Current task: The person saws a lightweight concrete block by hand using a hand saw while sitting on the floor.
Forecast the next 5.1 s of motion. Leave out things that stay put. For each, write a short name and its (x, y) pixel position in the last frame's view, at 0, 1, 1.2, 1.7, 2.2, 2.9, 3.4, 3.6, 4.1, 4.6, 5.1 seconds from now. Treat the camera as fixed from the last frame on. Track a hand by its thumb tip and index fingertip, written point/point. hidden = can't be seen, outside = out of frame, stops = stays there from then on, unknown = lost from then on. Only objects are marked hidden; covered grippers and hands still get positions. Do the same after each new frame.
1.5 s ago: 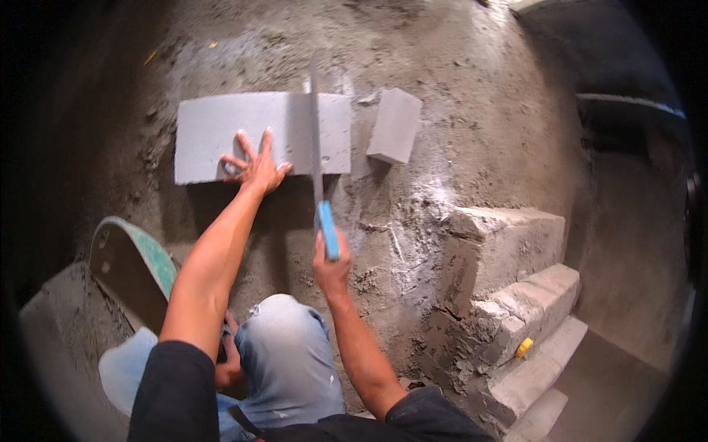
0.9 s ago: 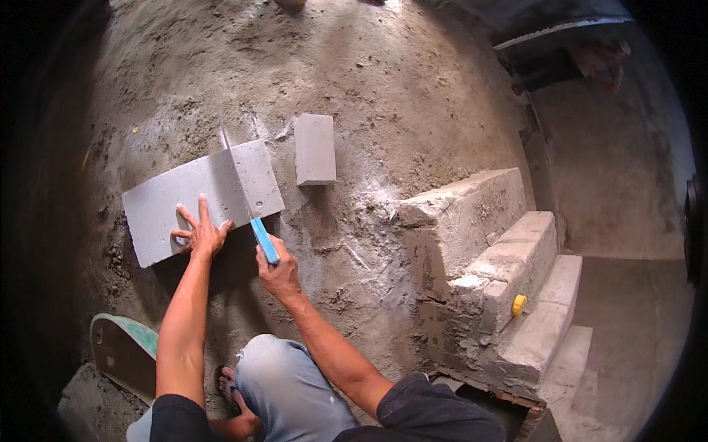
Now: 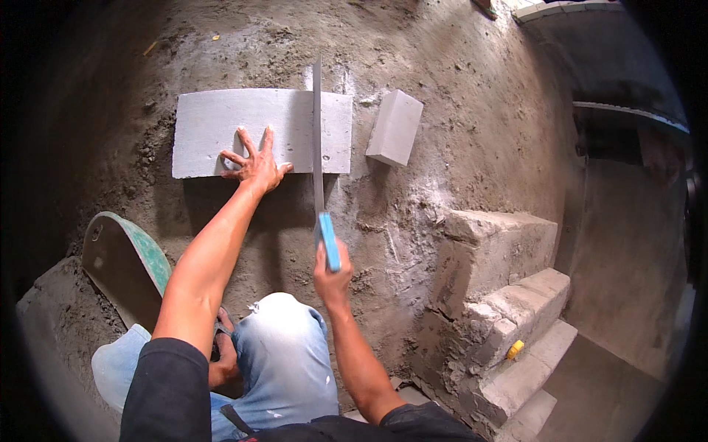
hand saw with blue handle: (317, 175) (315, 180) (318, 126) (315, 165) (321, 146) (322, 127) (317, 155) (315, 167) (322, 136) (316, 187) (317, 178)
right hand: (322, 244)/(329, 236) (322, 249)/(324, 243) (320, 191)/(330, 182) (325, 237)/(327, 225) (330, 220)/(331, 214) (329, 186)/(333, 189) (322, 227)/(326, 219) (321, 244)/(324, 238) (328, 203)/(332, 197) (324, 260)/(327, 251) (327, 253)/(327, 250)

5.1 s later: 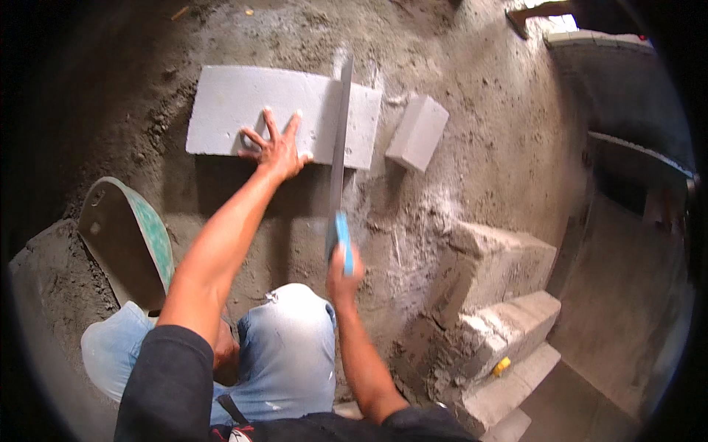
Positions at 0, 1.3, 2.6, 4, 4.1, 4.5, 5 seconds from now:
hand saw with blue handle: (337, 171) (330, 208) (330, 193) (342, 144) (328, 199) (342, 134) (344, 134)
right hand: (337, 249)/(336, 246) (334, 275)/(337, 265) (331, 265)/(335, 257) (337, 220)/(342, 213) (328, 271)/(335, 260) (334, 202)/(350, 188) (338, 208)/(344, 201)

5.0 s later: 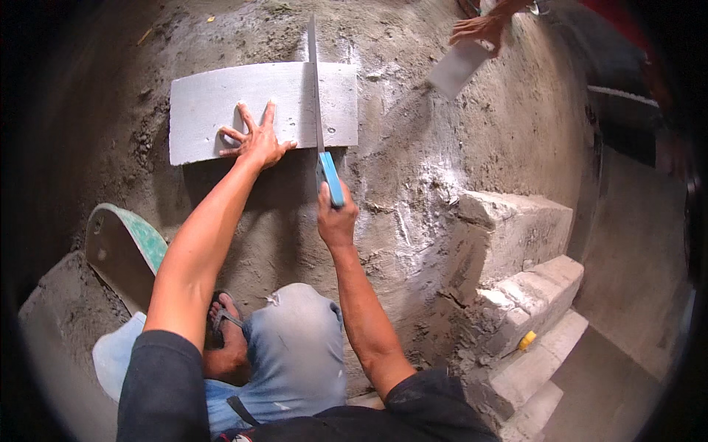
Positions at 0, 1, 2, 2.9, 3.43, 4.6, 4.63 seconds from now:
hand saw with blue handle: (317, 116) (317, 183) (313, 117) (315, 153) (318, 188) (315, 192) (319, 188)
right hand: (325, 193)/(331, 185) (323, 252)/(334, 240) (322, 193)/(328, 187) (324, 228)/(330, 218) (327, 257)/(335, 245) (325, 269)/(332, 257) (325, 256)/(331, 246)

